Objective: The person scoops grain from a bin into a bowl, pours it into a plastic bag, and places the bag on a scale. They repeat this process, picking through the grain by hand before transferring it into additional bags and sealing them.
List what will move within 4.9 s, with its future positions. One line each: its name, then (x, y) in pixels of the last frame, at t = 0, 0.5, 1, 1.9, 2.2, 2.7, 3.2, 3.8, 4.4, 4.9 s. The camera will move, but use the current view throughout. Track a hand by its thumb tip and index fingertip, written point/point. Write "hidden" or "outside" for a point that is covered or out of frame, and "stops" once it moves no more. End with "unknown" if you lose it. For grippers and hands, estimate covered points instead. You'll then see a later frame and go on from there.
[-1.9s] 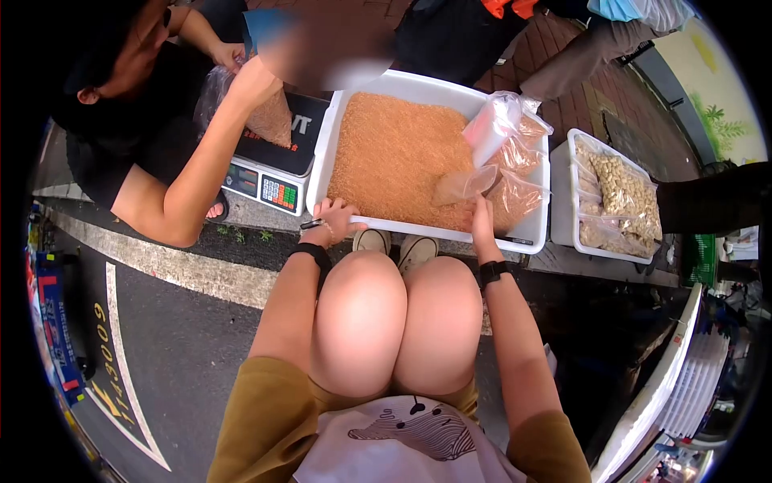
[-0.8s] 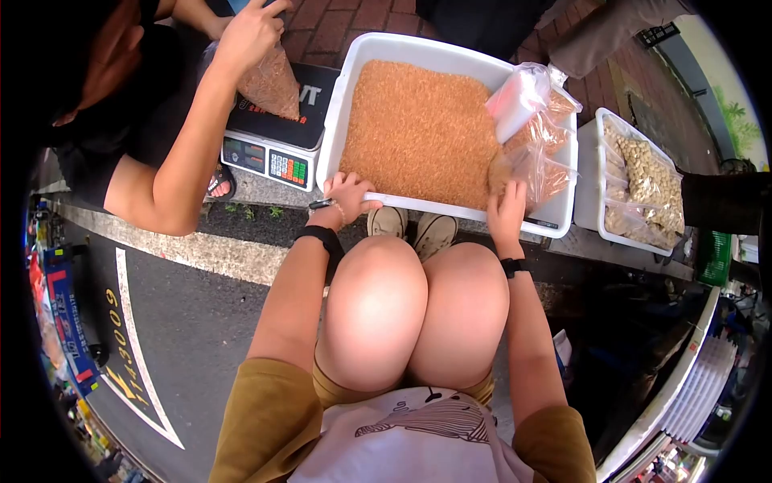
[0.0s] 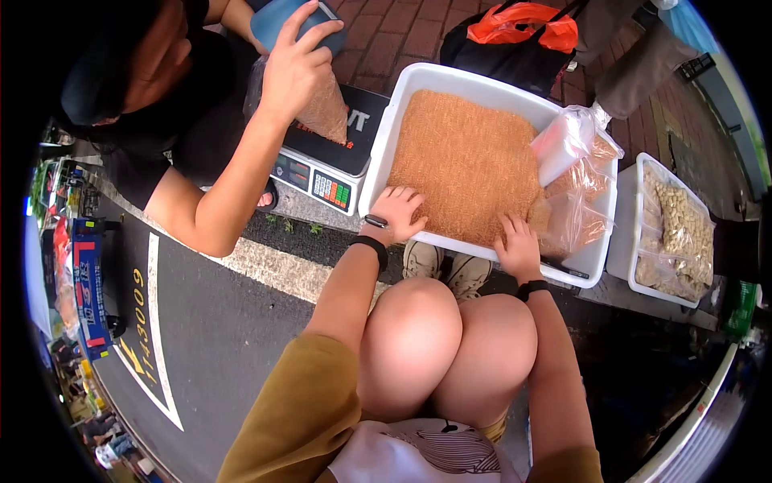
left hand: (423, 214)/(421, 193) (418, 217)/(410, 215) (410, 214)/(416, 200) (412, 214)/(403, 212) (411, 214)/(405, 213) (426, 239)/(414, 219) (426, 205)/(415, 196) (476, 155)/(474, 138) (539, 174)/(543, 160) (550, 169)/(555, 141)
right hand: (500, 235)/(504, 213) (497, 236)/(500, 238) (496, 234)/(501, 237) (500, 236)/(504, 238) (504, 235)/(508, 238) (494, 257)/(495, 245) (498, 211)/(501, 219) (597, 139)/(596, 132) (587, 129)/(601, 123) (601, 136)/(603, 138)

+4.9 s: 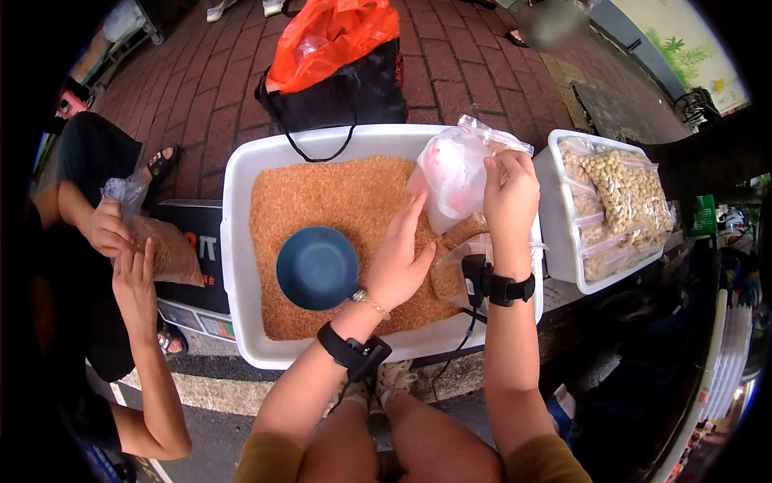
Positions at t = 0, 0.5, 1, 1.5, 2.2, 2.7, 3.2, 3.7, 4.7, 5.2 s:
pack of red-striped zip bags: (454, 176) (454, 176) (454, 176) (454, 176) (440, 177) (424, 165) (487, 228) (482, 234) (510, 177) (444, 166)
clear zip bag: (476, 171) (495, 185) (525, 255) (345, 286) (296, 281) (279, 282) (255, 291) (252, 290) (271, 283) (259, 280)
left hand: (429, 242)/(425, 198) (444, 248)/(435, 188) (440, 247)/(425, 191) (297, 302)/(290, 277) (257, 289)/(248, 271) (245, 291)/(240, 274) (225, 295)/(223, 280) (223, 295)/(222, 280) (239, 293)/(235, 275) (232, 298)/(228, 276)
right hand: (492, 160)/(496, 160) (546, 172)/(543, 180) (633, 257)/(626, 251) (431, 241)/(420, 237) (420, 198)/(447, 192) (429, 196)/(443, 184) (484, 229)/(471, 203) (485, 245)/(462, 225) (501, 195)/(523, 171) (440, 172)/(471, 170)

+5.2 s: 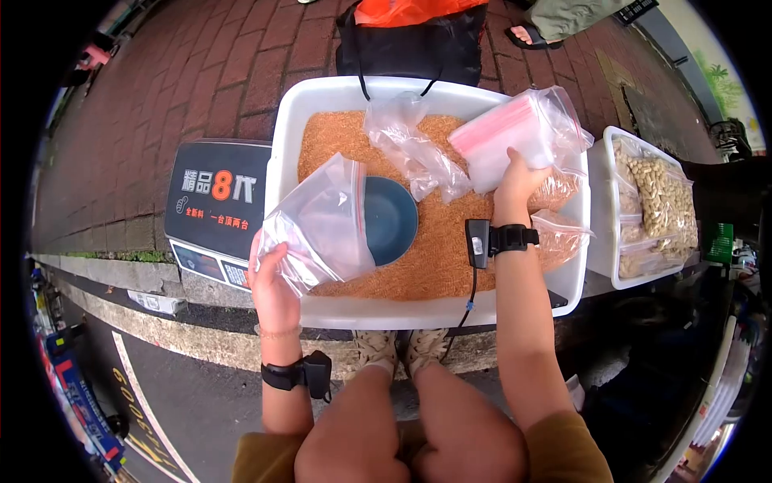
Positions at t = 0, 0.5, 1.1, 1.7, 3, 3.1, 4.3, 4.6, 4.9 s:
clear zip bag: (316, 226) (317, 224) (323, 235) (329, 247) (374, 236) (376, 234) (450, 235) (416, 254) (405, 252)
clear zip bag: hidden hidden hidden hidden (633, 187) (628, 200) (647, 222) stops
crumpled thin plastic bag: (414, 149) (435, 134) (587, 191) (584, 206) stops
right hand: (514, 143)/(541, 147) (484, 148)/(485, 134) (576, 218)/(575, 215) (470, 230)/(438, 243) (635, 214)/(632, 205) (637, 238)/(638, 227) (468, 279)/(481, 244) (419, 275)/(428, 233) (422, 273)/(424, 240)

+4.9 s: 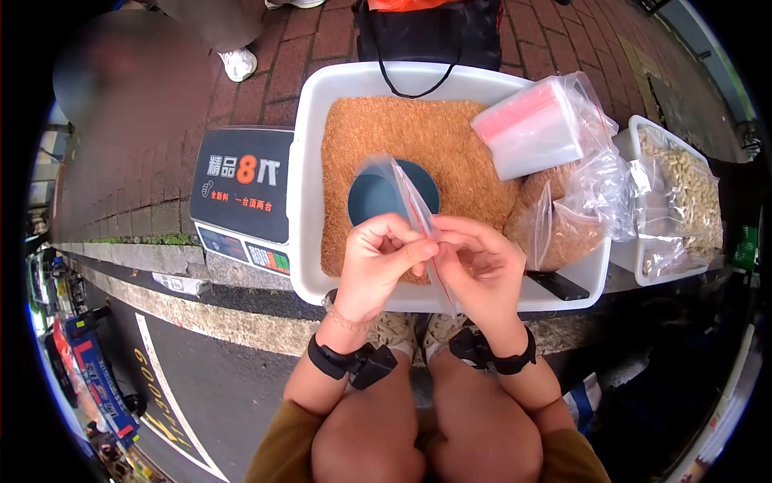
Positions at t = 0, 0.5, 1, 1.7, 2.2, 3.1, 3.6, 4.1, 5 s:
blue bowl: (392, 197) (392, 197) (392, 197) (392, 197) (392, 197) (392, 197) (392, 197) (391, 206) (366, 182)
clear zip bag: (419, 229) (426, 211) (387, 232) (500, 197) (501, 181) (490, 124) (516, 128) (501, 135) (501, 135)
left hand: (431, 241)/(419, 246) (445, 250)/(434, 241) (326, 201)/(281, 172) (510, 276)/(539, 257) (513, 271)/(534, 261) (486, 111)/(466, 78) (469, 189)/(463, 152) (357, 229)/(345, 213) (332, 238)/(324, 222)
right hand: (436, 251)/(438, 218) (450, 246)/(457, 210) (468, 264)/(442, 218) (490, 215)/(477, 177) (463, 168)/(482, 123) (513, 133)/(501, 101) (583, 124)/(593, 111) (419, 215)/(436, 192) (412, 194)/(392, 148)

